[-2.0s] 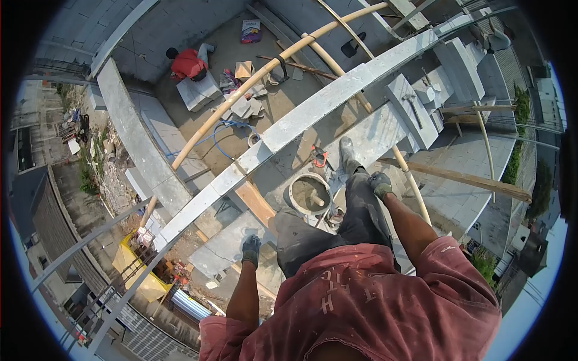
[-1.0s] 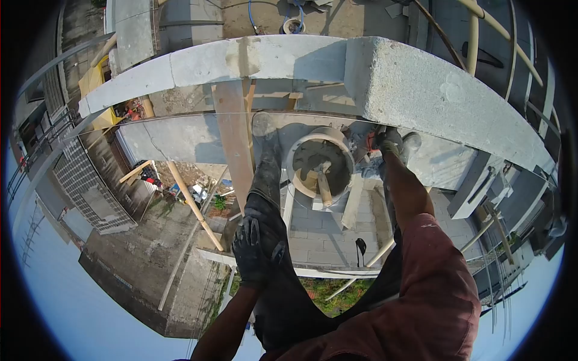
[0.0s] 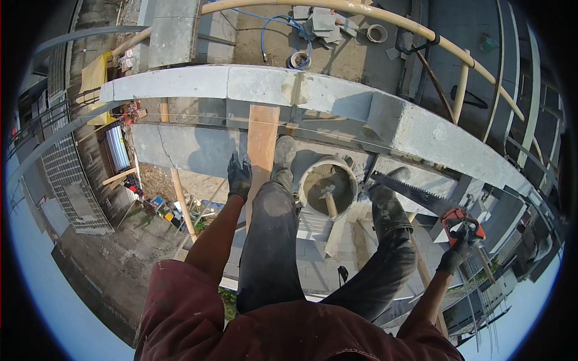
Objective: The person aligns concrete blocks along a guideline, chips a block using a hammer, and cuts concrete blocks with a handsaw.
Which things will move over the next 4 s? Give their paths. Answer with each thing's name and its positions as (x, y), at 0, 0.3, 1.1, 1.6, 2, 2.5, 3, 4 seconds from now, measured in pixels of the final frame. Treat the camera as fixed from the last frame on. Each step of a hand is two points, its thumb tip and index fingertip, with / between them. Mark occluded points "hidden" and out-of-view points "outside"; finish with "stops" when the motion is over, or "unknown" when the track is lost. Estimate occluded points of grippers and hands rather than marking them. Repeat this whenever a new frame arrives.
handsaw with orange handle: (424, 199) (439, 190) (405, 181) (414, 191) (406, 186) (364, 146) (358, 139) (359, 135)
left hand: (247, 161)/(235, 152) (259, 145)/(248, 134) (264, 156)/(258, 146) (261, 152)/(256, 141) (248, 141)/(248, 127) (282, 117)/(294, 108) (287, 111)/(286, 100) (295, 114)/(297, 107)
right hand: (465, 229)/(471, 225) (463, 207)/(462, 201) (441, 228)/(438, 222) (448, 267)/(447, 258) (454, 271)/(453, 261) (449, 189)/(442, 183) (440, 185)/(432, 169) (440, 179)/(436, 163)

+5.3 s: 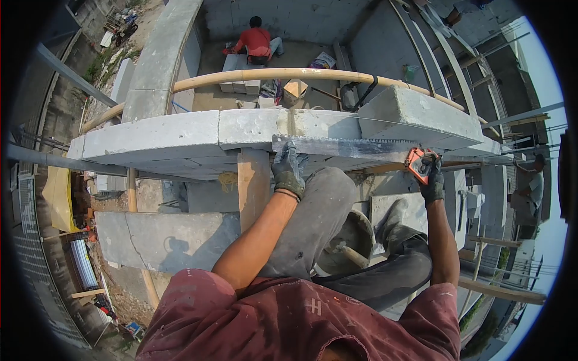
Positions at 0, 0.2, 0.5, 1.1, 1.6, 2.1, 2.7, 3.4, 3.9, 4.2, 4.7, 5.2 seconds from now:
handsaw with orange handle: (359, 148) (363, 150) (358, 152) (367, 153) (372, 155) (363, 151) (354, 150) (350, 148) stops
right hand: (439, 157)/(428, 152) (438, 156)/(427, 156) (429, 157)/(422, 157) (433, 157)/(422, 171) (397, 174)/(404, 163) (373, 155)/(378, 159) (367, 142)/(375, 145) (364, 142)/(368, 143) (366, 143)/(368, 142) (367, 144)/(366, 143) (363, 145)/(369, 143) (368, 146)/(371, 145)

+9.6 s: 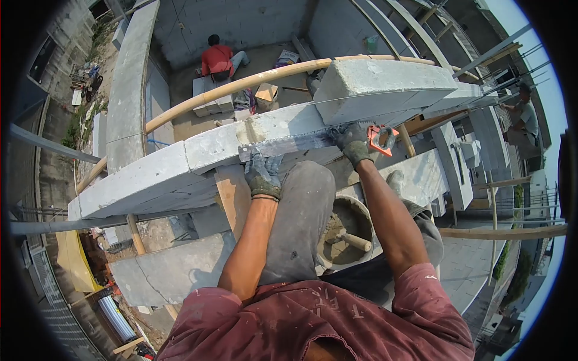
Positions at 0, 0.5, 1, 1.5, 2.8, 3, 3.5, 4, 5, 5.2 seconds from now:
handsaw with orange handle: (316, 140) (316, 141) (319, 140) (320, 139) (322, 138) (327, 142) (377, 172) (430, 185) (427, 191) (428, 197)
left hand: (258, 152)/(255, 145) (258, 155)/(254, 146) (256, 155)/(258, 146) (255, 153)/(254, 147) (256, 152)/(252, 145) (255, 157)/(254, 149) (285, 162)/(299, 151) (410, 207)/(410, 202) (409, 205)/(411, 203) (414, 202)/(416, 201)
right hand: (332, 131)/(340, 127) (328, 129)/(338, 127) (338, 137)/(340, 137) (337, 145)/(341, 131) (337, 145)/(335, 132) (343, 150)/(341, 139) (403, 194)/(407, 183) (416, 206)/(408, 209) (417, 209)/(409, 211) (418, 217)/(412, 218)

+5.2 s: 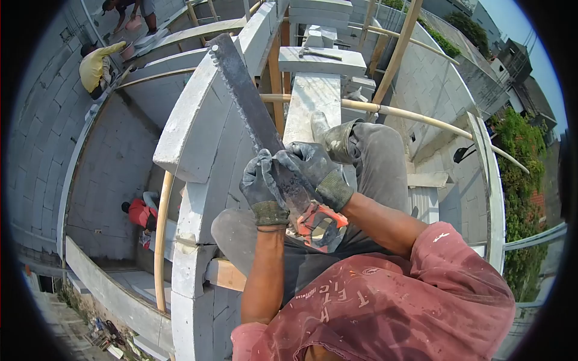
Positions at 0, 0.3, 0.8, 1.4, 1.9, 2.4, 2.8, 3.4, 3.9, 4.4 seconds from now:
handsaw with orange handle: (267, 140) (257, 107) (284, 83) (286, 61) (285, 65) (287, 74) (292, 115) (286, 118) (273, 112) (293, 111)
light grey concrete block: (322, 60) (322, 60) (322, 60) (321, 66) (320, 65) (318, 75) (319, 102) (314, 96) stops
claw hammer: (319, 54) (319, 54) (319, 54) (319, 54) (319, 54) (319, 54) (319, 54) (321, 102) (310, 119) (299, 138)
left hand: (263, 157)/(266, 153) (247, 120)/(250, 118) (277, 87)/(278, 91) (282, 59)/(283, 62) (285, 60)/(283, 65) (282, 74)/(281, 78) (283, 120)/(284, 120) (274, 127)/(275, 128) (266, 115)/(266, 118) (293, 106)/(289, 109)
right hand: (278, 158)/(283, 160) (353, 66)/(347, 66) (322, 88)/(323, 92) (359, 57)/(369, 61) (361, 62)/(364, 67) (367, 75)/(368, 82) (374, 92)/(374, 97) (330, 94)/(329, 89) (322, 107)/(318, 105) (308, 132)/(308, 133)

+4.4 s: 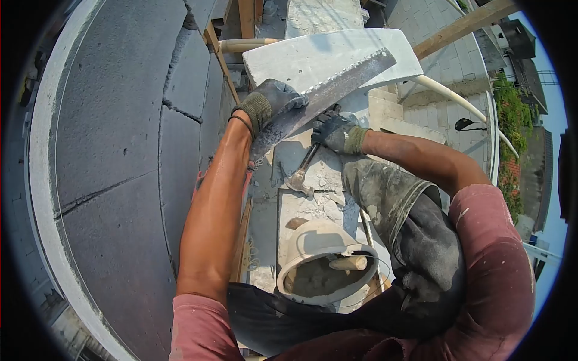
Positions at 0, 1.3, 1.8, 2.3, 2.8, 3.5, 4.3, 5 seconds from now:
handsaw with orange handle: (303, 113) (284, 122) (294, 131) (305, 118) (298, 122) (292, 124) (298, 121) (300, 120)
light grey concrete block: (332, 63) (333, 66) (327, 65) (325, 65) (315, 87) stops
claw hammer: (309, 157) (321, 149) stops
rusty machete: (297, 223) (297, 223) (297, 223) (297, 223) (297, 223) (297, 223) (297, 223) (327, 220)
left hand: (302, 101)/(294, 108) (286, 103)/(281, 116) (287, 128)/(284, 136) (299, 114)/(292, 123) (285, 121)/(289, 119) (293, 115)/(290, 121) (295, 116)/(288, 120) (298, 113)/(292, 120)
right hand: (324, 141)/(322, 140) (350, 75)/(365, 79) (363, 63)/(375, 73) (365, 70)/(367, 78) (337, 150)/(330, 143) (376, 141)/(373, 132) (442, 329)/(443, 329) (443, 321)/(446, 321)

